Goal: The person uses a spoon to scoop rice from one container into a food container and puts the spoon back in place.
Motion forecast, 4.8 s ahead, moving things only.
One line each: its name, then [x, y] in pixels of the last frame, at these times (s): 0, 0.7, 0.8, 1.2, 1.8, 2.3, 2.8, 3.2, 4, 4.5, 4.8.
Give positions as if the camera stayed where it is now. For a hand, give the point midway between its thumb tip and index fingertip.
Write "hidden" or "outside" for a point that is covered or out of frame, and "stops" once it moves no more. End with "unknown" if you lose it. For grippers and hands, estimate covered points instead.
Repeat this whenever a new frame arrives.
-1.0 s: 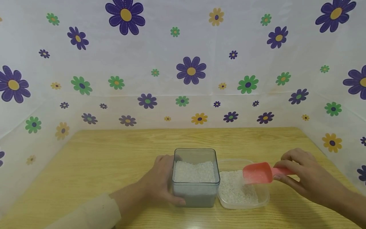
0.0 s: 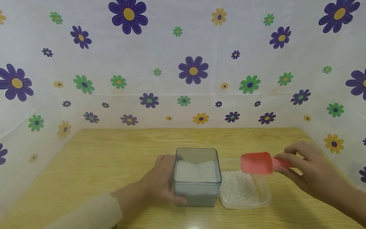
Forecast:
pink plastic scoop: [263, 163] [213, 158] [207, 164] [195, 173] [199, 168] [205, 163] [229, 145] [250, 143] [249, 164] [252, 160] [251, 150]
right hand: [265, 163] [214, 154] [207, 160] [194, 170] [199, 164] [208, 159] [232, 143] [250, 143] [248, 166] [252, 161] [252, 152]

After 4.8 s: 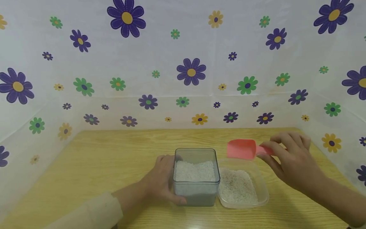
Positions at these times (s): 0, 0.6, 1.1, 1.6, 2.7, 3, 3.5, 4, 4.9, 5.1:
pink plastic scoop: [248, 149] [220, 153] [205, 166] [199, 166] [193, 168] [193, 168] [195, 168] [200, 163] [229, 151] [238, 151]
right hand: [249, 152] [224, 152] [205, 161] [199, 162] [194, 164] [195, 163] [197, 162] [202, 159] [231, 150] [238, 152]

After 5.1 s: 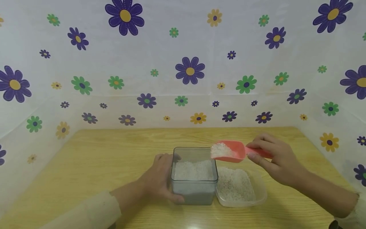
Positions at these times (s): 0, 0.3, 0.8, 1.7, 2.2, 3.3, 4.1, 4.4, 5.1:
pink plastic scoop: [236, 151] [249, 156] [263, 167] [272, 169] [270, 170] [238, 148] [210, 167] [208, 184] [205, 189]
right hand: [237, 151] [249, 155] [261, 166] [270, 168] [265, 168] [239, 151] [197, 153] [193, 167] [190, 170]

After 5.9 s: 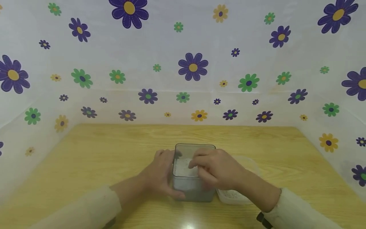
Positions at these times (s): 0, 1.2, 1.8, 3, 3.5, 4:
pink plastic scoop: [206, 187] [210, 170] [209, 168] [232, 150] [253, 160] [248, 185]
right hand: [189, 164] [209, 161] [216, 161] [241, 152] [259, 162] [253, 179]

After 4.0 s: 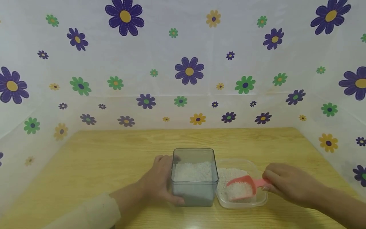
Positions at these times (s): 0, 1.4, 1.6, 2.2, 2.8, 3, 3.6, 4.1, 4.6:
pink plastic scoop: [247, 187] [251, 182] [252, 169] [233, 145] [192, 167] [192, 166] [194, 166] [202, 161] [225, 149]
right hand: [252, 181] [257, 175] [261, 164] [244, 144] [194, 160] [193, 159] [203, 160] [211, 156] [233, 148]

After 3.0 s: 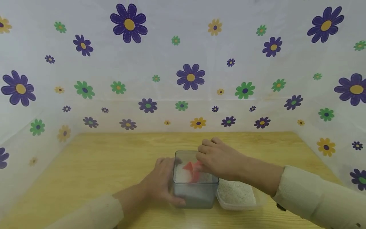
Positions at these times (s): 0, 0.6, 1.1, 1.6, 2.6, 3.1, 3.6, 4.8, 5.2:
pink plastic scoop: [193, 170] [195, 170] [202, 165] [225, 154] [274, 183] [275, 182] [268, 180] [240, 149] [211, 147]
right hand: [194, 163] [203, 164] [212, 160] [233, 153] [274, 175] [278, 174] [271, 178] [239, 146] [212, 142]

